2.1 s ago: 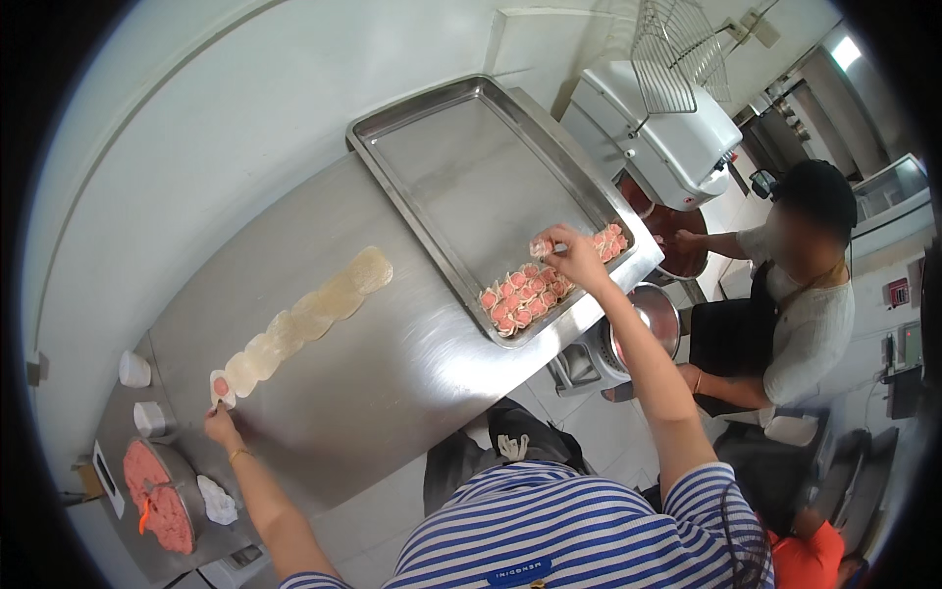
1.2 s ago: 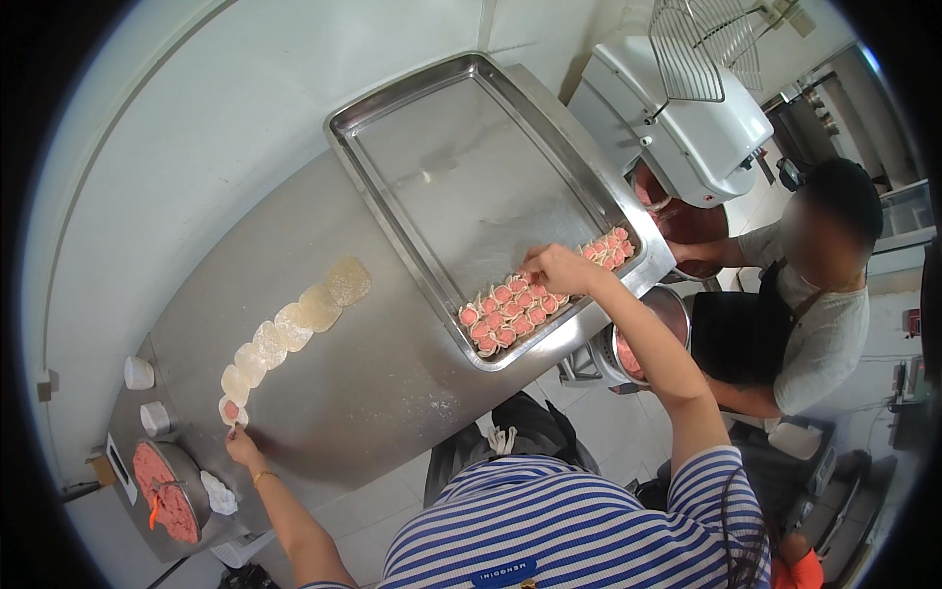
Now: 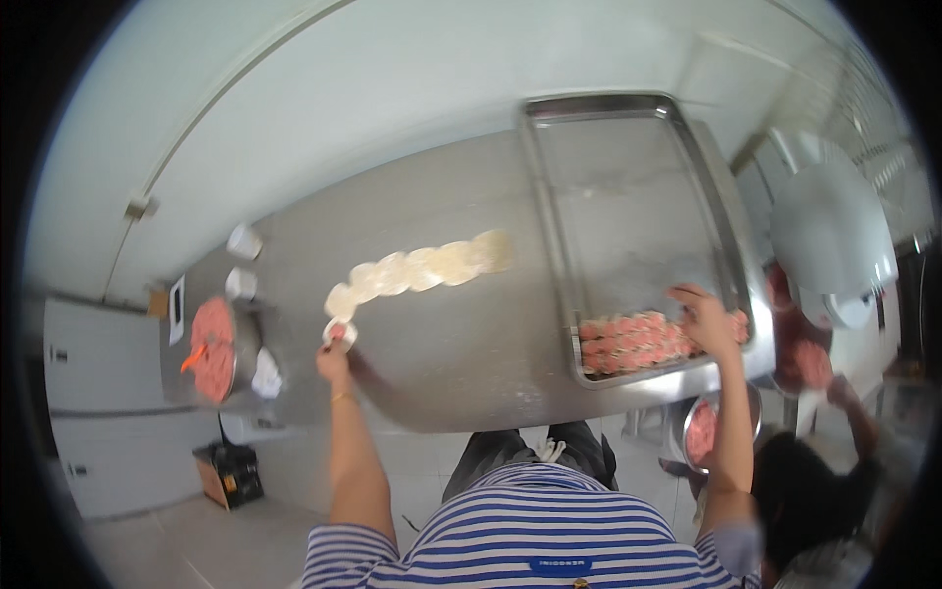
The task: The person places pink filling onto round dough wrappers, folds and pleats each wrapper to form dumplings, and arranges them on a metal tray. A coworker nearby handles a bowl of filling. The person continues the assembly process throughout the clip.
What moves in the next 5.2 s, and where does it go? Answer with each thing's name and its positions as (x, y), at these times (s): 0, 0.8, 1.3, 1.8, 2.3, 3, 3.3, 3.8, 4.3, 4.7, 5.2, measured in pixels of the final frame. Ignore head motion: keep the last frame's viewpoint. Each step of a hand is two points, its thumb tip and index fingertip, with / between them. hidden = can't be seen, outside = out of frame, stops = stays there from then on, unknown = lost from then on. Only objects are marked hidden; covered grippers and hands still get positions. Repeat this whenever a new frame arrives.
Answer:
dough wrapper with pink filling: (340, 334) (407, 365) (470, 389) (468, 392) (463, 388) (466, 392) (471, 394) (481, 396) (487, 400) stops
left hand: (333, 338)/(327, 349) (382, 361)/(390, 355) (442, 382)/(450, 370) (458, 397)/(463, 379) (452, 384)/(458, 379) (450, 389)/(455, 373) (456, 391)/(459, 381) (468, 399)/(464, 396) (477, 409)/(469, 404) (475, 413)/(476, 390) (471, 409)/(477, 393)
right hand: (684, 316)/(668, 296) (438, 377)/(433, 368) (491, 392)/(490, 387) (477, 404)/(474, 385) (475, 401)/(478, 386) (475, 411)/(478, 392) (477, 415)/(479, 398) (490, 412)/(494, 396) (499, 414)/(500, 396) (493, 418)/(496, 396) (493, 419)/(504, 411)

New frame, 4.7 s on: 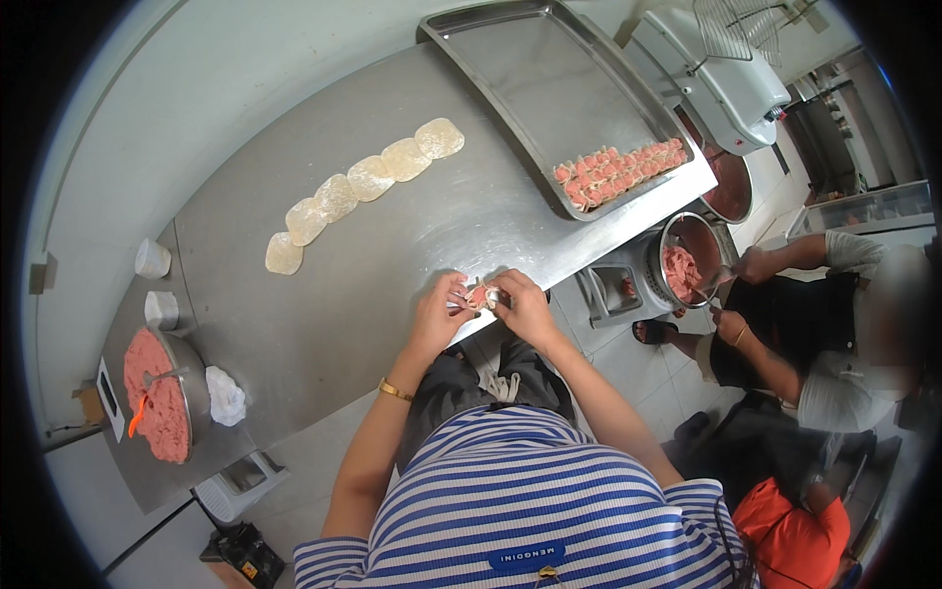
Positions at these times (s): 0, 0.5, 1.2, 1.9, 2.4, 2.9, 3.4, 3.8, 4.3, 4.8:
left hand: (474, 311)/(466, 286) (467, 311)/(466, 289) (476, 304)/(476, 292) (477, 305)/(474, 293) (474, 300)/(469, 295) (473, 317)/(471, 290) (472, 317)/(472, 304) (481, 316)/(473, 304) (482, 314)/(472, 296) (467, 303)/(454, 295)
right hand: (495, 309)/(490, 281) (498, 305)/(505, 293) (505, 291)/(506, 286) (517, 306)/(507, 284) (501, 300)/(497, 288) (502, 312)/(498, 293) (503, 319)/(495, 288) (499, 310)/(490, 292) (500, 308)/(489, 290) (471, 304)/(469, 294)

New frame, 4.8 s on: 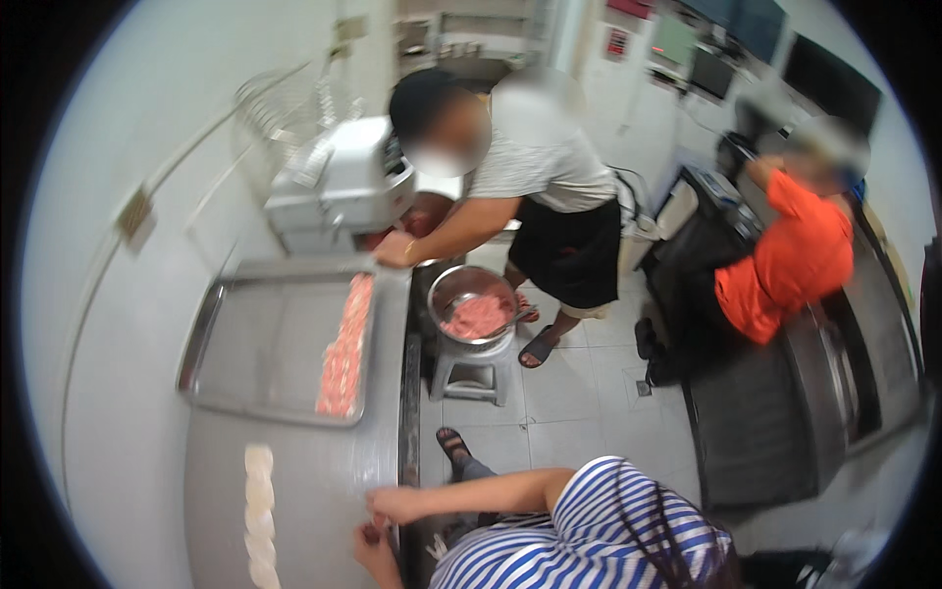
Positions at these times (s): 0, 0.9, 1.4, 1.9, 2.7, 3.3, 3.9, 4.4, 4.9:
dough wrapper with pink filling: (374, 523) hidden hidden hidden hidden (373, 511) (372, 521) (329, 416) (324, 352)
left hand: (381, 528)/(370, 532) (363, 531)/(357, 529) (364, 524)/(353, 519) (361, 530)/(350, 525) (359, 531)/(343, 525) (378, 522)/(365, 519) (379, 527)/(367, 526) (360, 555)/(352, 554) (356, 555)/(348, 558)
right hand: (386, 523)/(377, 521) (355, 522)/(351, 515) (350, 526)/(348, 510) (351, 520)/(347, 513) (357, 527)/(356, 522) (382, 510)/(362, 507) (384, 514)/(358, 519) (339, 419)/(321, 416) (327, 348)/(320, 354)

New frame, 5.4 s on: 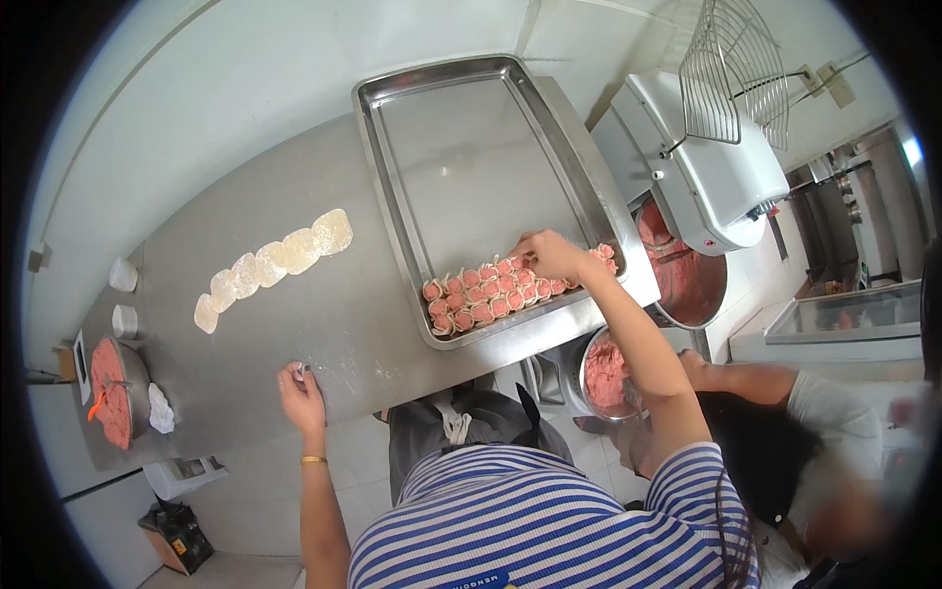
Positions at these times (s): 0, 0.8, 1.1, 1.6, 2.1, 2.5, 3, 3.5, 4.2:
left hand: (305, 374)/(298, 368) (306, 392)/(296, 383) (286, 463)/(273, 457) (286, 541)/(274, 539) (246, 510)/(234, 505) (204, 453)/(193, 444) (182, 420)/(166, 405) (190, 417)/(166, 402) (227, 405)/(212, 376)
right hand: (533, 263)/(511, 255) (409, 272)/(389, 271) outside unknown

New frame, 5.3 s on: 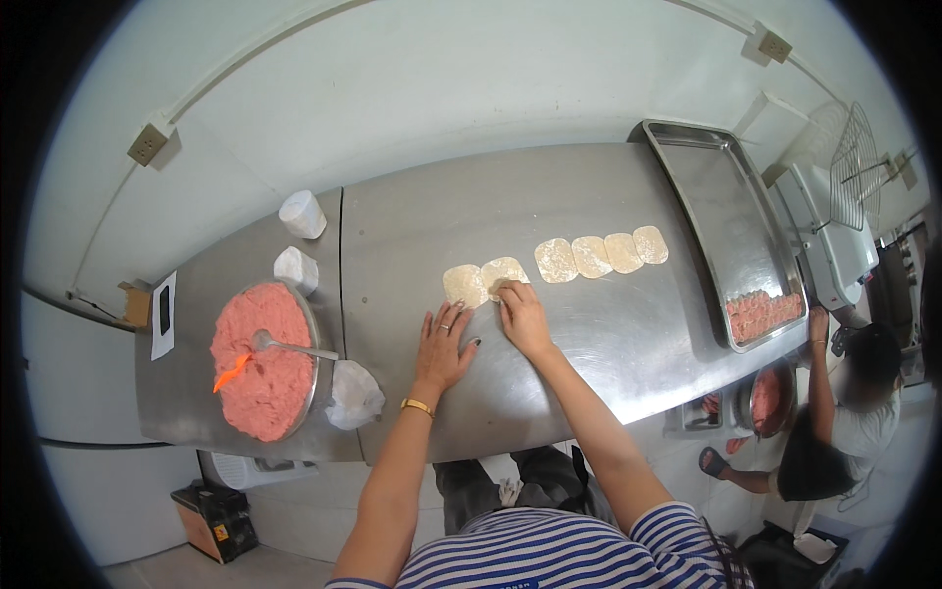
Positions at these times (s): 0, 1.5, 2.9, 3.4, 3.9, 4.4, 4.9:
left hand: (474, 343)/(469, 309) (473, 345)/(468, 312) (559, 299)/(608, 247) (575, 303)/(627, 256) (542, 311)/(583, 270) (476, 364)/(474, 329) (475, 381)/(477, 353)
right hand: (503, 304)/(498, 293) (531, 303)/(529, 304) (631, 382)/(633, 365) (611, 390)/(610, 387) (546, 427)/(541, 419) outside outside

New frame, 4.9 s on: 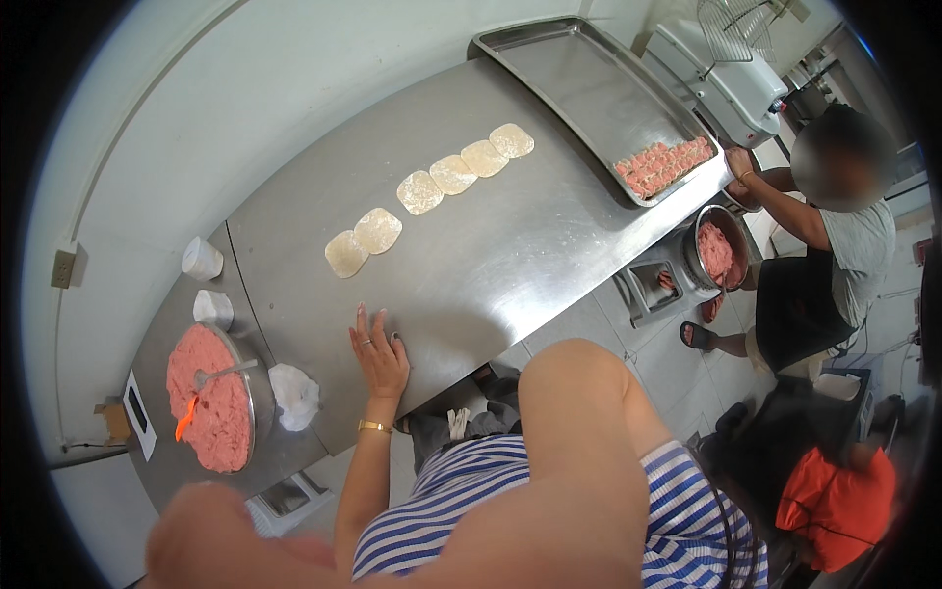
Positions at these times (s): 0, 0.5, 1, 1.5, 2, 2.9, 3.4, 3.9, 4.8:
left hand: (393, 338)/(381, 310) (394, 339)/(383, 311) (395, 339)/(385, 311) (401, 335)/(389, 309) (399, 283)/(387, 251) stops
right hand: outside (281, 574)/(266, 556) outside (407, 280)/(393, 269) (425, 226)/(411, 206) (425, 250)/(409, 234) (424, 252)/(399, 222) (429, 220)/(424, 213) (420, 226)/(414, 220)

